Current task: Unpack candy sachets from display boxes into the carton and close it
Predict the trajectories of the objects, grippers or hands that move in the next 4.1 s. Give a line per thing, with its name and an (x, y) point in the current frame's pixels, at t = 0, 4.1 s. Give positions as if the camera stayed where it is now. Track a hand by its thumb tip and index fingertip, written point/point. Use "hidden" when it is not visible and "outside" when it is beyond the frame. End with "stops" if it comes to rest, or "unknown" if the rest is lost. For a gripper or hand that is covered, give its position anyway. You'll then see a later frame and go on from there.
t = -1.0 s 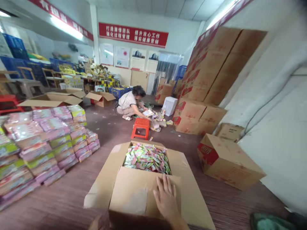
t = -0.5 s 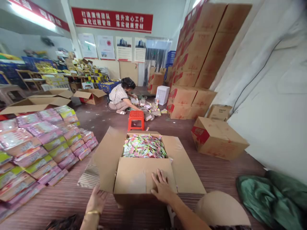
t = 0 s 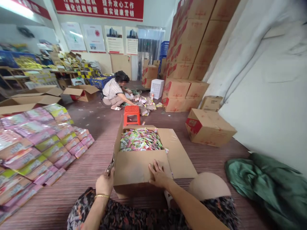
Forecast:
brown cardboard carton of candy sachets: (142, 155) (149, 150)
left hand: (111, 169)/(110, 175) (133, 165)/(136, 158)
right hand: (150, 183)/(149, 165) (142, 139)/(140, 139)

